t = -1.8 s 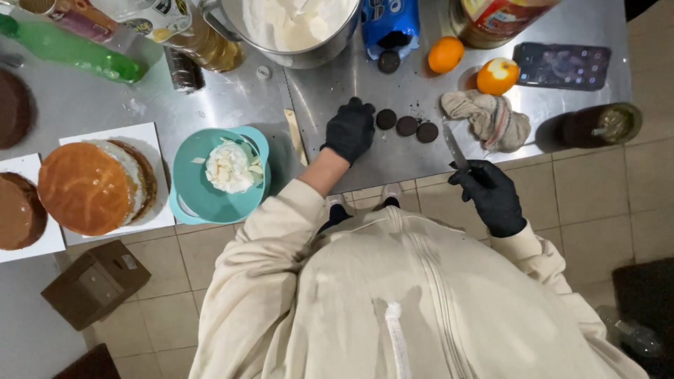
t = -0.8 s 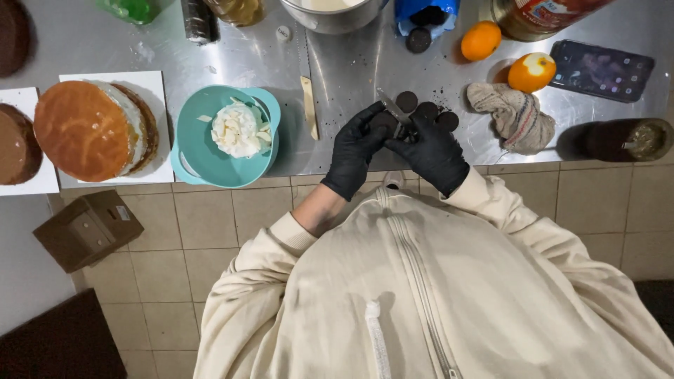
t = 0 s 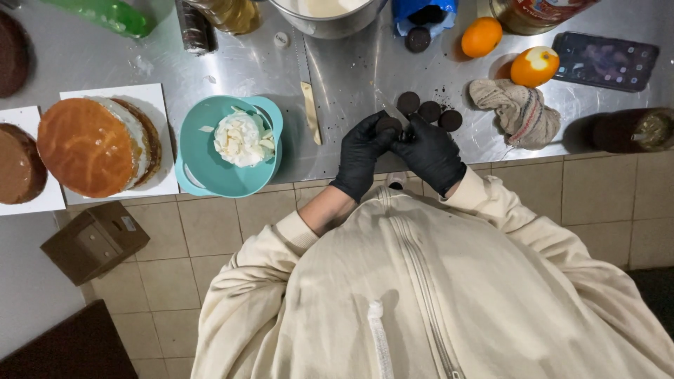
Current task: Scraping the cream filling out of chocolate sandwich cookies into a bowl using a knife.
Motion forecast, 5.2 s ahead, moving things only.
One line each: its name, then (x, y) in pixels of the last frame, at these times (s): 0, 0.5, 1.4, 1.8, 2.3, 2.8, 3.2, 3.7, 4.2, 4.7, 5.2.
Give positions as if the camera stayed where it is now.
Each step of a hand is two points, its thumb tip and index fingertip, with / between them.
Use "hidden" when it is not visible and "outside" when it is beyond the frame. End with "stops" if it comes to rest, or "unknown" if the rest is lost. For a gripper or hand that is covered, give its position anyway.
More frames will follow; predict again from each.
small dark-handled knife: (400, 119) (378, 114) (395, 76) (394, 58) (389, 104) (385, 108) (368, 107) (346, 119) (241, 138) (212, 123) (213, 123)
chocolate sandwich cookie: (389, 128) (388, 120) (375, 124) (372, 125) (368, 119) (374, 121) (370, 120) (357, 122) (230, 137) (203, 135) (201, 135)
left hand: (388, 133)/(386, 114) (387, 127)/(388, 115) (360, 115)/(376, 104) (361, 122)/(371, 106) (359, 122)/(364, 103) (366, 126)/(370, 106) (361, 127)/(365, 107) (346, 130)/(352, 107) (212, 146)/(217, 118) (197, 139)/(189, 120) (205, 143)/(182, 126)
right hand: (390, 142)/(400, 124) (391, 139)/(396, 125) (403, 88)/(397, 80) (406, 63)/(405, 57) (382, 128)/(397, 112) (377, 136)/(388, 127) (370, 136)/(381, 132) (360, 136)/(362, 124) (251, 147)/(275, 136) (230, 131)/(229, 118) (225, 132)/(220, 117)

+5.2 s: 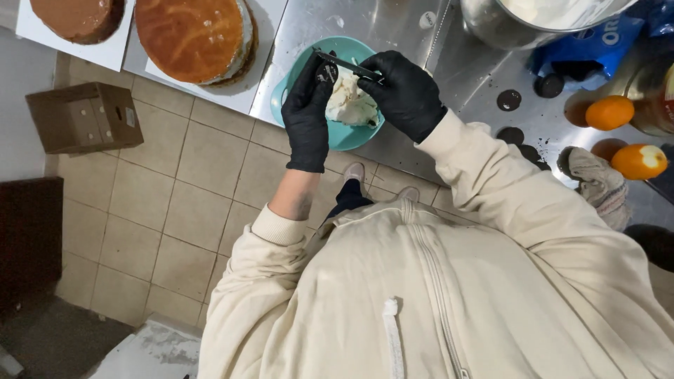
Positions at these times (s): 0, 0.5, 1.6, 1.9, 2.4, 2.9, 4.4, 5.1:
small dark-handled knife: (355, 68) (518, 112) (592, 201) (556, 175) (525, 153) (496, 166) (464, 149) (367, 116)
chocolate sandwich cookie: (326, 74) (422, 110) (511, 106) stops
chocolate sandwich cookie: (510, 137) hidden hidden (518, 150) (501, 162) (482, 169) (445, 147) (348, 112)
left hand: (328, 83)/(315, 55) (413, 107)/(418, 85) (502, 159)/(528, 141) (519, 162)/(531, 139) (498, 169)/(508, 148) (483, 179)/(487, 165) (437, 143)/(450, 126) (333, 112)/(342, 81)
right hand: (361, 83)/(365, 66) (497, 130)/(496, 123) (570, 215)/(571, 208) (530, 192)/(542, 182) (486, 179)/(514, 166) (480, 186)/(498, 158) (470, 166)/(464, 162) (377, 132)/(374, 125)

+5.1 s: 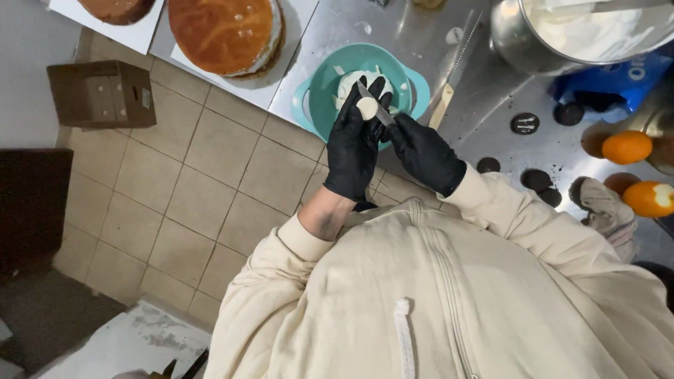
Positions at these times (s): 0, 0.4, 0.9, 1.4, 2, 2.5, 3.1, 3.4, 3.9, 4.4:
small dark-handled knife: (383, 115) (368, 114) (379, 112) (457, 102) (574, 207) (566, 198) (572, 212) (570, 215) (529, 156) (486, 142)
chocolate sandwich cookie: (366, 108) (350, 106) (349, 101) (367, 102) (512, 111) (505, 107) (505, 107) (505, 107) hidden hidden
chocolate sandwich cookie: (535, 180) (535, 180) (535, 180) (535, 180) (535, 180) (535, 180) (535, 180) (527, 172) (511, 158) (467, 146)
dark chocolate cookie half: (489, 166) (489, 166) (489, 166) (489, 166) (489, 166) (497, 158) (512, 129) (519, 114) stops
left hand: (353, 106)/(363, 79) (339, 102)/(346, 78) (340, 100)/(342, 79) (360, 101)/(362, 75) (517, 108)/(525, 101) (485, 167)/(493, 150) (520, 134)/(547, 108) (519, 171)/(537, 159) (510, 167)/(514, 150) (468, 155)/(475, 140)
right hand: (392, 131)/(389, 124) (375, 130)/(373, 130) (388, 129)/(387, 125) (461, 125)/(460, 105) (567, 223)/(565, 208) (566, 218)/(561, 204) (569, 231)/(568, 218) (561, 232)/(566, 220) (504, 177)/(531, 150) (464, 166)/(480, 136)

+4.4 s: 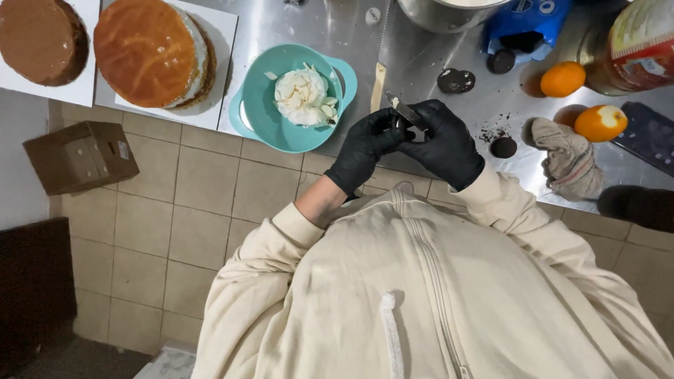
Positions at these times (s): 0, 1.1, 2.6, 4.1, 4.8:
small dark-handled knife: (411, 116) (421, 112) (320, 94) (525, 184) (523, 182)
chocolate sandwich cookie: (398, 123) (397, 115) (287, 96) (443, 91) hidden
left hand: (398, 132)/(406, 115) (385, 117)/(395, 102) (282, 102)/(278, 85) (439, 105)/(461, 71) (459, 93)/(468, 84)
right hand: (396, 143)/(404, 111) (416, 133)/(423, 114) (329, 109)/(325, 109) (512, 199)/(509, 188) (511, 197)/(507, 186)

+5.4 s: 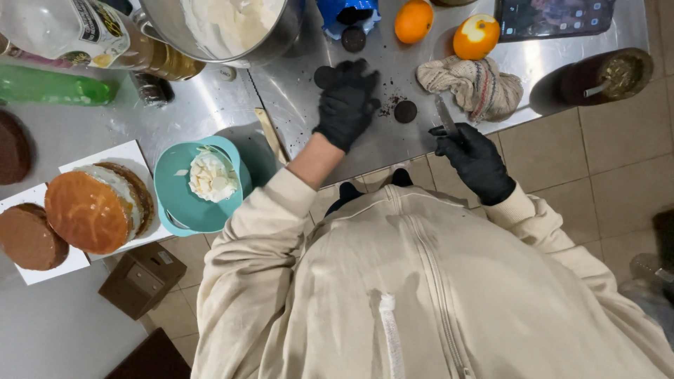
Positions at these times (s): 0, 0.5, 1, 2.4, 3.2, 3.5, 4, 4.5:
small dark-handled knife: (449, 123) (427, 120) (342, 119) (358, 108) (354, 129) (354, 136) (337, 157) (304, 161)
chocolate sandwich cookie: (405, 112) (376, 112) (341, 131) (346, 131) (323, 131) (320, 137) (314, 143) (277, 150)
left hand: (373, 101)/(376, 75) (386, 124)/(385, 100) (343, 139)/(345, 117) (336, 139)/(342, 114) (325, 132)/(322, 106) (315, 135)/(325, 109) (310, 137)/(320, 115) (247, 148)/(277, 126)
right hand: (443, 146)/(437, 133) (415, 146)/(421, 130) (344, 149)/(342, 122) (358, 142)/(354, 105) (367, 142)/(360, 140) (363, 147)/(360, 145) (347, 166)/(342, 162) (316, 168)/(314, 174)

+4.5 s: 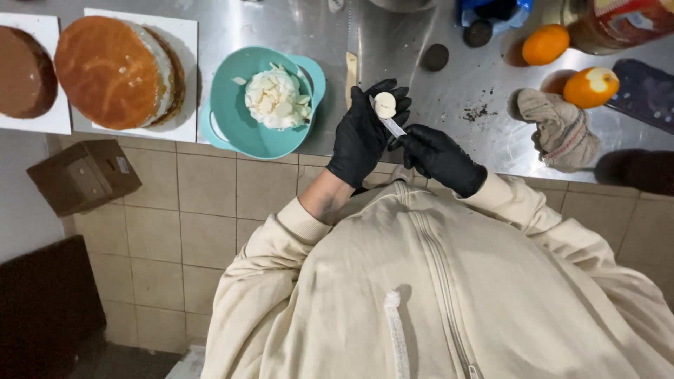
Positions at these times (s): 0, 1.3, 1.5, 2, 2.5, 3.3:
small dark-handled knife: (395, 130) (295, 80) (295, 80) (359, 90) (473, 89) (536, 143)
chocolate sandwich cookie: (384, 105) (256, 113) (255, 114) (358, 102) (407, 78) (465, 49)
left hand: (354, 89)/(393, 82) (240, 103)/(255, 83) (233, 102)/(253, 80) (318, 88)/(352, 68) (448, 124)/(474, 97) (445, 60)/(462, 43)
right hand: (406, 142)/(395, 147) (317, 94)/(301, 69) (315, 93)/(301, 70) (351, 112)/(356, 92) (455, 114)/(462, 103) (509, 162)/(516, 147)

